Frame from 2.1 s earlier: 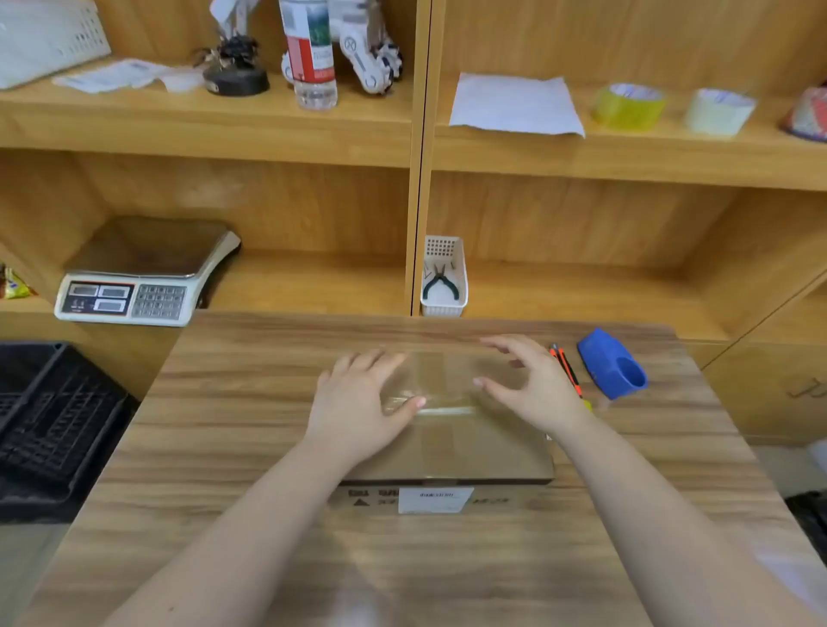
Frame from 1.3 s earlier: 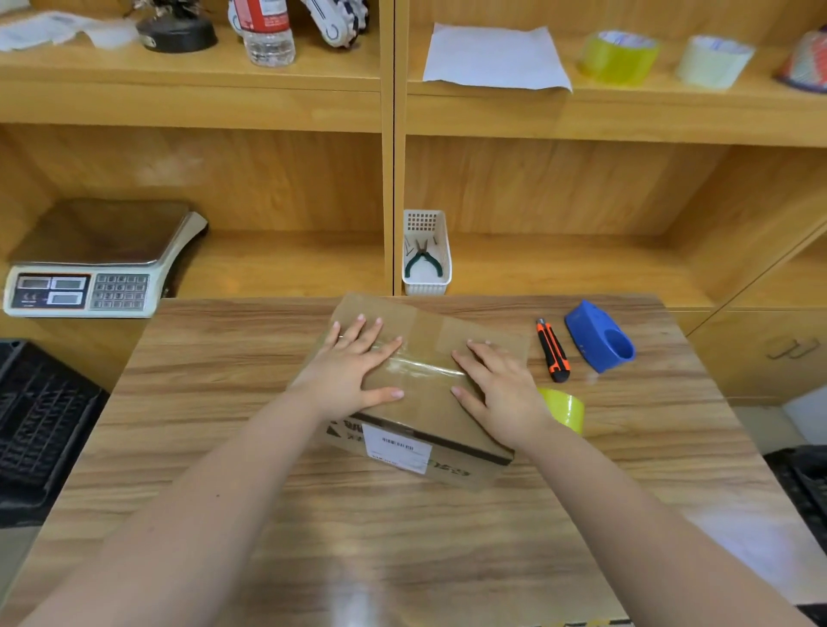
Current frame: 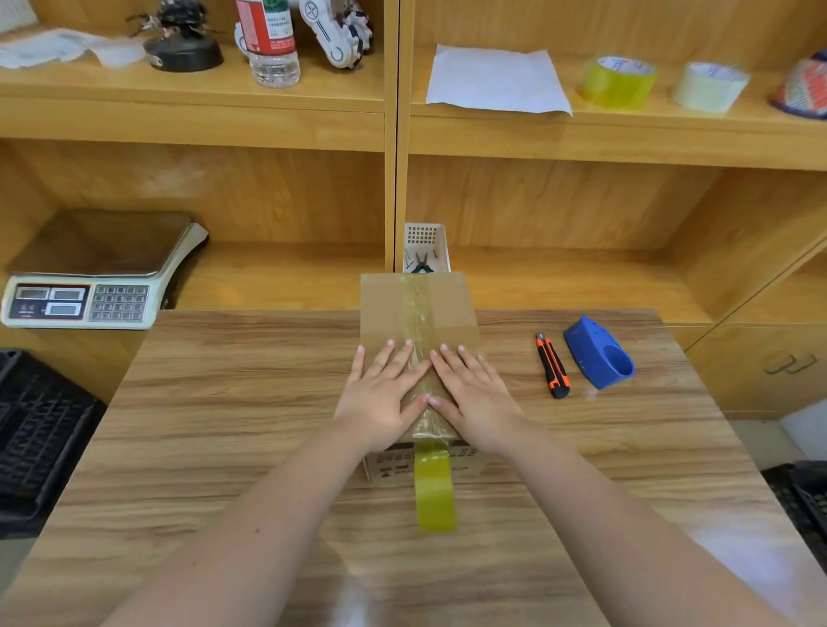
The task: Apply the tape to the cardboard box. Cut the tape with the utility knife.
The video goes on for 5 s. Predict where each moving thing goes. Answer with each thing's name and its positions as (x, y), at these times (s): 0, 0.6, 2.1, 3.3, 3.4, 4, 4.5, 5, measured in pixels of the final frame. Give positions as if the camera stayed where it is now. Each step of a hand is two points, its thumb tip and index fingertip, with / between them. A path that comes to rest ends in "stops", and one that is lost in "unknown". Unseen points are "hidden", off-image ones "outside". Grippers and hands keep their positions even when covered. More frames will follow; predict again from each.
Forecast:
yellow tape roll: (435, 493) (435, 493) (429, 501) (437, 509) (437, 515) (436, 533) (433, 544) (435, 547)
orange and black utility knife: (552, 366) (552, 366) (552, 366) (555, 403) (560, 412) (554, 444) (530, 477) (505, 506)
left hand: (427, 390)/(427, 351) (417, 459)/(405, 482) (441, 476)/(444, 489) (436, 485)/(450, 489) (437, 489)/(450, 494) (437, 497)/(449, 503) stops
right hand: (428, 395)/(434, 349) (425, 403)/(432, 356) (521, 384)/(517, 369) (546, 428)/(556, 428) (548, 433)/(550, 428) (554, 471)/(568, 478) (532, 492)/(522, 482) (515, 520)/(504, 494)

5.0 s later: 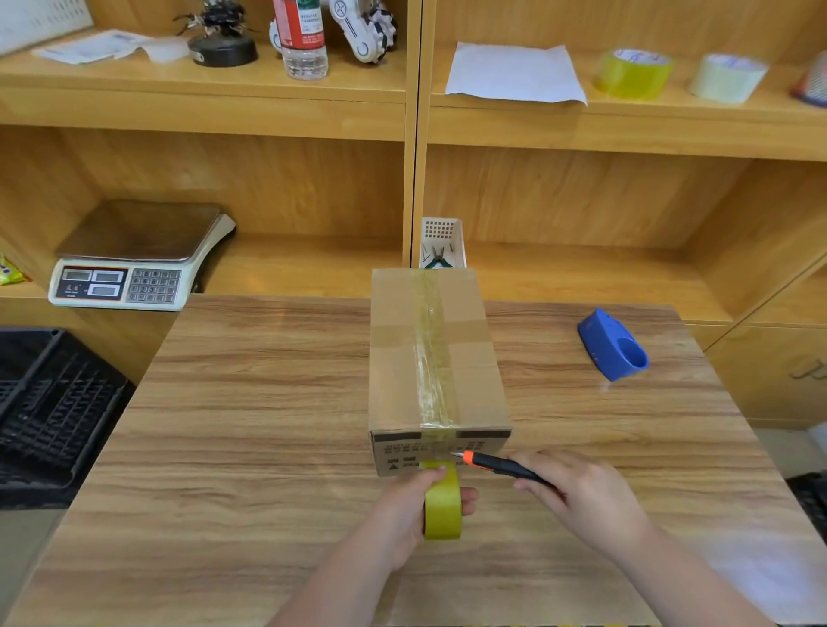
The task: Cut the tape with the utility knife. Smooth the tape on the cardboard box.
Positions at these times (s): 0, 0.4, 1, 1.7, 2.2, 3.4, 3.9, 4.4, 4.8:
brown cardboard box: (434, 365) (434, 365) (434, 365) (434, 365) (434, 365) (434, 365) (431, 366) (428, 342) (429, 340)
yellow tape roll: (442, 504) (441, 504) (442, 506) (441, 508) (442, 509) (395, 524) (393, 532) stops
orange and black utility knife: (510, 469) (506, 464) (498, 459) (501, 457) (508, 459) (532, 548) (526, 544) stops
left hand: (448, 469)/(459, 477) (447, 469)/(458, 477) (446, 471)/(452, 479) (447, 470)/(452, 479) (447, 472)/(453, 479) (406, 563)/(399, 542) (406, 411)/(410, 370) (428, 386)/(426, 350) (434, 395)/(425, 349)
right hand: (520, 483)/(511, 461) (516, 473)/(506, 453) (510, 465)/(501, 447) (513, 461)/(504, 445) (526, 459)/(515, 446) (530, 542)/(542, 557) (466, 429)/(466, 384) (439, 389)/(437, 359) (438, 394)/(441, 363)

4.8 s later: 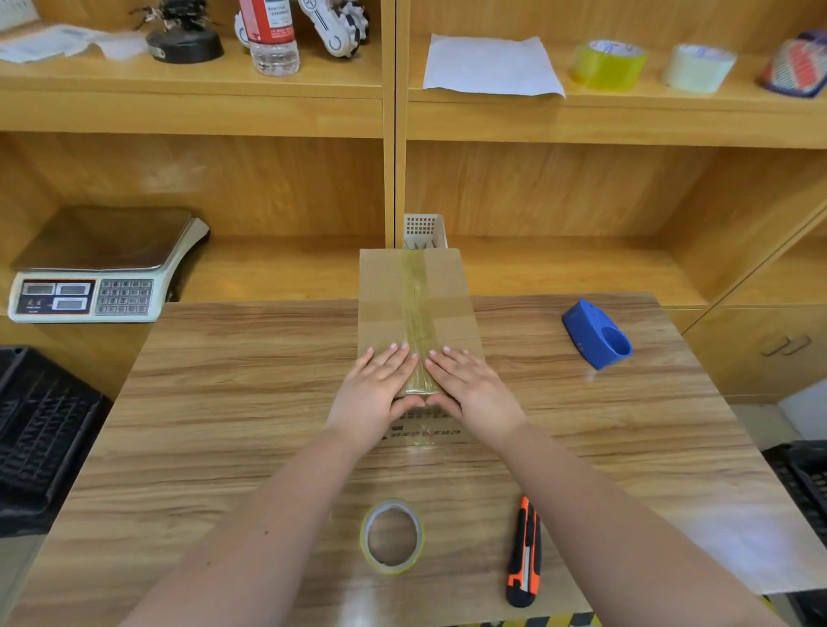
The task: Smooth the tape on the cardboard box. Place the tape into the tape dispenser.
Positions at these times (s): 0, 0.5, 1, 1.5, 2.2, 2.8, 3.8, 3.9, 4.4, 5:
brown cardboard box: (417, 340) (417, 340) (420, 341) (397, 345) (389, 366) (406, 364) hidden hidden hidden hidden
yellow tape roll: (392, 537) (392, 537) (392, 537) (392, 537) (392, 537) (392, 537) (397, 536) (404, 530) (403, 495) (405, 331)
left hand: (427, 397)/(414, 351) (428, 411)/(415, 348) (427, 397)/(415, 346) (417, 432)/(406, 386) (434, 413)/(452, 382) (361, 382)/(337, 346) (404, 596)/(392, 580) (407, 572)/(395, 567) (410, 519)/(407, 511) (410, 322)/(405, 324)
right hand: (431, 395)/(431, 364) (420, 406)/(429, 361) (425, 399)/(433, 371) (454, 401)/(426, 366) (500, 361)/(467, 333) (485, 378)/(497, 335) (430, 561)/(431, 512) (422, 557)/(428, 504) (419, 503)/(413, 462) (418, 291)/(415, 287)

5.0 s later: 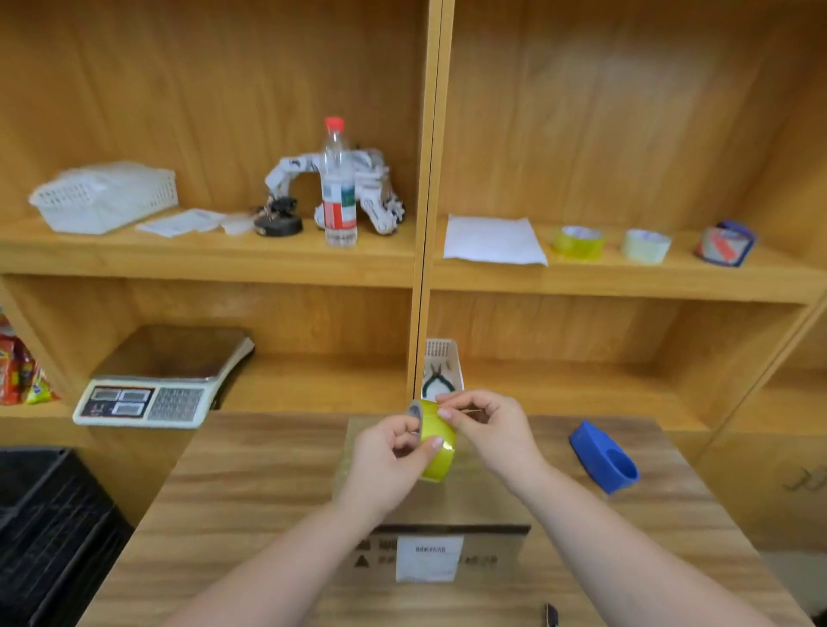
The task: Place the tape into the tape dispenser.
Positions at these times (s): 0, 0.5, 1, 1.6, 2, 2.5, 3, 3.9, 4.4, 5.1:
yellow tape roll: (433, 441) (451, 353) (470, 307) (486, 264) (505, 268) (505, 265) (502, 265) (462, 264) (467, 277) (480, 281)
left hand: (437, 433)/(434, 434) (458, 329)/(442, 351) (477, 264)/(456, 258) (484, 171)/(490, 178) (486, 156)/(501, 163) (486, 169)/(479, 152) (487, 185)/(496, 169) (458, 193)/(460, 204) (460, 210)/(468, 216) (493, 213)/(489, 235)
right hand: (443, 409)/(441, 406) (464, 309)/(461, 317) (481, 227)/(484, 236) (494, 170)/(501, 138) (519, 171)/(533, 131) (510, 183)/(509, 166) (511, 186)/(511, 167) (469, 210)/(469, 189) (474, 215)/(472, 209) (492, 215)/(493, 223)

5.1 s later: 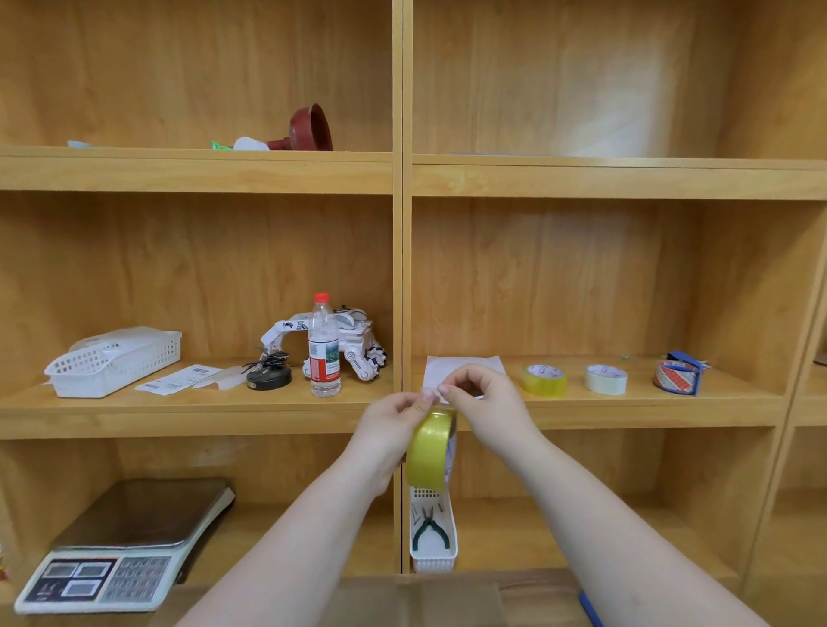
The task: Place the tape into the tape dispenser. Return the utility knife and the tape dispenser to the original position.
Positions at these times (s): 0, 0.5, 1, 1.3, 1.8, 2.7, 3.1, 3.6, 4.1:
yellow tape roll: (432, 450) (441, 442) (438, 480) (450, 500) (580, 537) (711, 622) outside outside outside
left hand: (441, 386)/(443, 401) (437, 428)/(421, 395) (434, 462)/(438, 446) (447, 481)/(455, 467) (595, 548)/(591, 514) outside/(702, 618) outside/(693, 619) outside outside
right hand: (442, 385)/(442, 393) (446, 422)/(456, 422) (446, 469)/(455, 477) (469, 494)/(466, 504) (589, 556)/(582, 536) outside outside outside outside

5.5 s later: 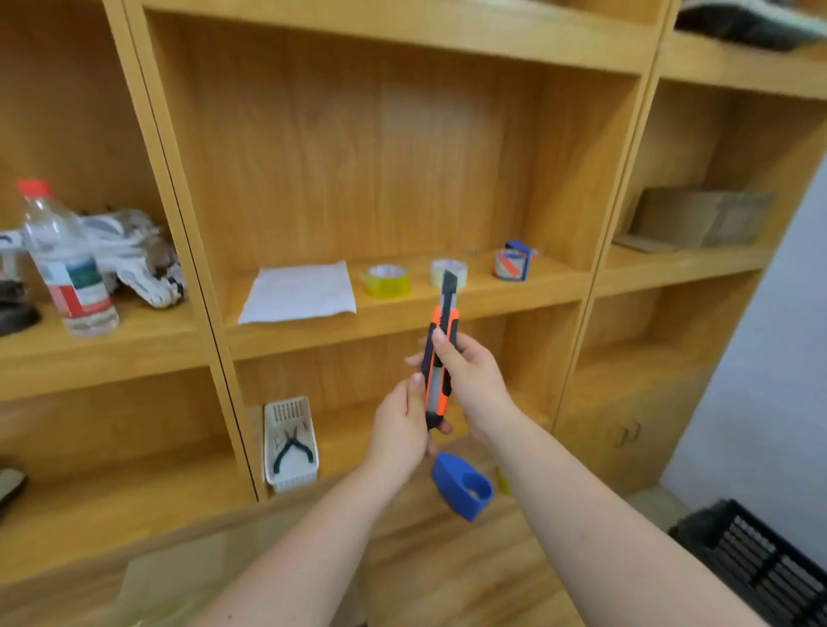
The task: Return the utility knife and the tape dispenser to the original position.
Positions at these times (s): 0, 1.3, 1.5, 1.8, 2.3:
orange and black utility knife: (441, 352) (391, 307) (385, 326) (398, 402) (417, 529)
left hand: (416, 370)/(439, 392) (377, 312)/(402, 321) (377, 335)/(399, 341) (399, 415)/(404, 414) (425, 512)/(430, 515)
right hand: (433, 333)/(423, 350) (389, 328)/(373, 283) (390, 347)/(380, 340) (412, 425)/(410, 420) (436, 523)/(436, 516)

